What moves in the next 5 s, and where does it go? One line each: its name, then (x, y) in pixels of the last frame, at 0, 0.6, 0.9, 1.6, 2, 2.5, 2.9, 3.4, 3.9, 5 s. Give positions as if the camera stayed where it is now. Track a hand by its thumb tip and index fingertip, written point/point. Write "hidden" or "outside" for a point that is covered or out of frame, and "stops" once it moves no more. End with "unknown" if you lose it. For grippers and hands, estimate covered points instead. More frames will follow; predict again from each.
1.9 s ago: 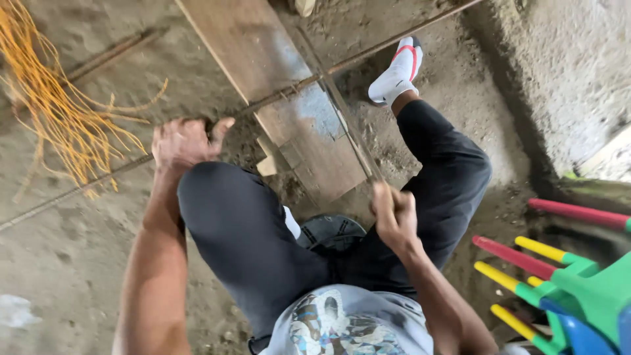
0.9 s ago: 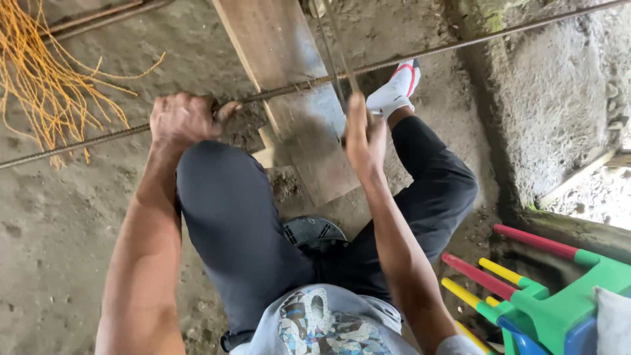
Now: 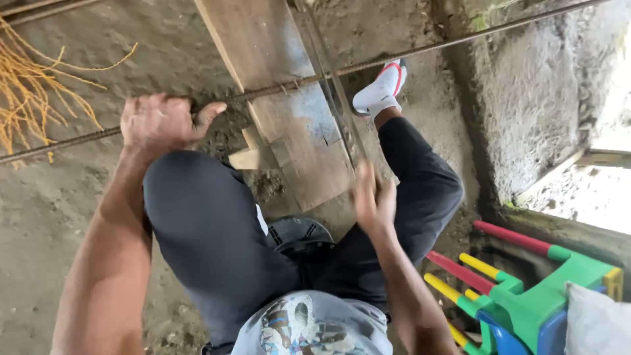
metal hacksaw: (336, 99) (334, 88) (336, 81) (345, 113) (337, 52) (328, 43) (335, 78) (341, 105) (344, 116) (342, 112)
right hand: (359, 156)/(364, 165) (361, 163)/(362, 195) (354, 157)/(352, 194) (374, 187)/(372, 224) (354, 109)/(349, 152) (347, 89)/(344, 135) (360, 136)/(357, 177) (368, 176)/(361, 213) (370, 186)/(370, 224) (366, 184)/(364, 222)

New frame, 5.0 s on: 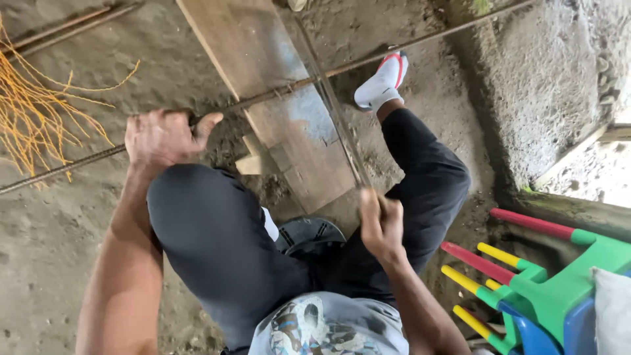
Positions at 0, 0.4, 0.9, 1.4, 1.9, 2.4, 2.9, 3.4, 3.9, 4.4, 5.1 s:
metal hacksaw: (334, 113) (333, 84) (321, 46) (323, 61) (334, 99) (338, 123) (340, 119) (329, 85) (322, 70) (321, 52) (329, 86)
left hand: (221, 116)/(179, 134) (215, 118)/(179, 119) (217, 112)/(188, 130) (217, 112)/(188, 129) (220, 117)/(186, 134) (221, 120)/(184, 137) (219, 117)/(185, 135) (219, 121)/(182, 128) (218, 116)/(186, 130) (217, 116)/(185, 131) (220, 120)/(186, 137)
right hand: (364, 185)/(364, 223) (369, 147)/(360, 190) (338, 86)/(338, 132) (347, 113)/(346, 153) (364, 168)/(371, 205) (371, 191)/(370, 231) (369, 192)/(368, 225) (355, 159)/(359, 199) (347, 119)/(346, 159) (336, 102)/(343, 142) (362, 164)/(360, 205)

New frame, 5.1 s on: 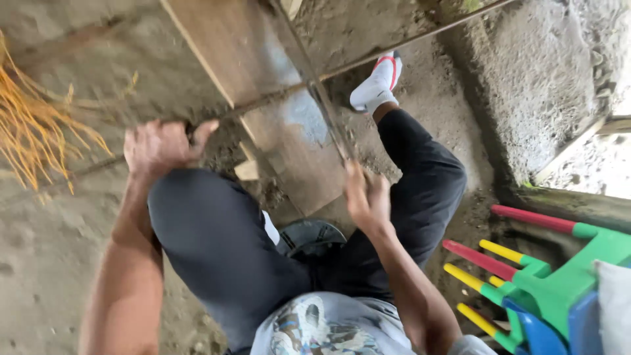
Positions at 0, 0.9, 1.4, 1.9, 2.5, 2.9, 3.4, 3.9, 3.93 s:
metal hacksaw: (315, 89) (310, 67) (315, 80) (321, 99) (316, 82) (330, 130) (318, 106) (314, 94) (320, 100)
right hand: (353, 164)/(354, 205) (336, 112)/(334, 153) (340, 132)/(341, 169) (348, 168)/(353, 206) (348, 143)/(347, 185) (365, 193)/(368, 230) (356, 173)/(357, 214) (349, 154)/(355, 183) (359, 172)/(363, 201)

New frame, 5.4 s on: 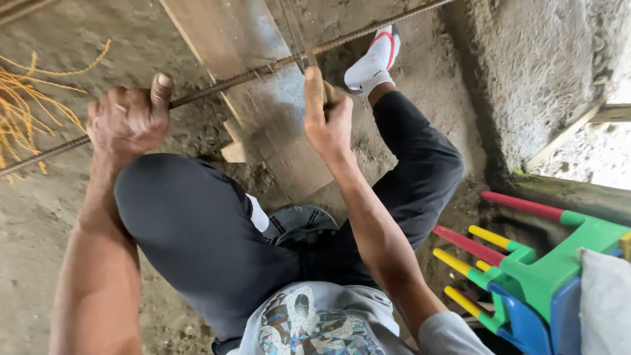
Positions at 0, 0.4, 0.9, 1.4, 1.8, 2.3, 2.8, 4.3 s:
metal hacksaw: (299, 41) (316, 95) (319, 106) (319, 99) (304, 57) (308, 54) (316, 65) (315, 102)
left hand: (161, 80)/(139, 109) (148, 80)/(142, 96) (145, 80)/(135, 106) (146, 79)/(136, 106) (147, 82)/(136, 103) (149, 81)/(136, 100) (153, 81)/(142, 103) (146, 79)/(140, 103)
right hand: (311, 82)/(320, 116) (347, 180)/(348, 209) (351, 188)/(357, 207) (348, 177)/(351, 204) (317, 84)/(307, 87) (313, 79)/(324, 72) (334, 104)/(343, 110) (349, 184)/(350, 213)

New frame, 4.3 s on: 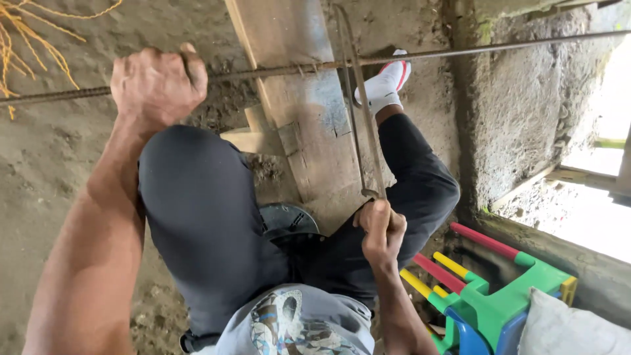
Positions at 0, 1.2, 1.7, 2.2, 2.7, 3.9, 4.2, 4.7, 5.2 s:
metal hacksaw: (360, 110) (356, 100) (360, 104) (356, 94) (354, 69) (364, 101) (369, 34) (369, 48) (369, 76)
long steel rebar rod: (296, 69) (292, 61) (295, 67) (293, 67) (293, 58) (289, 66) (285, 63) (280, 59) (284, 66)
right hand: (378, 195)/(370, 222) (376, 179)/(369, 205) (376, 188)/(372, 215) (380, 182)/(374, 213) (370, 148)/(363, 175) (379, 184)/(381, 212) (373, 76)/(367, 114) (375, 109)/(376, 141) (375, 134)/(371, 165)

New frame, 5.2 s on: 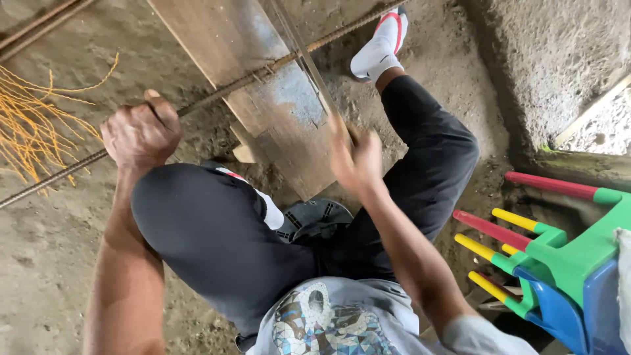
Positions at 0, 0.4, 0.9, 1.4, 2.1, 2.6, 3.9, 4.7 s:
metal hacksaw: (308, 67) (314, 91) (310, 79) (289, 66) (319, 91) (317, 74) (306, 68) (297, 16)
left hand: (146, 92)/(148, 118) (146, 90)/(151, 120) (148, 91)/(148, 119) (141, 92)/(143, 109) (150, 88)/(149, 114) (152, 90)/(153, 118) (145, 86)/(146, 106) (144, 92)/(144, 105)
right hand: (332, 125)/(342, 155) (352, 165)/(364, 196) (352, 158)/(359, 190) (328, 119)/(336, 153) (360, 174)/(361, 197) (358, 151)/(358, 165) (347, 142)/(355, 172) (316, 75)/(325, 118)

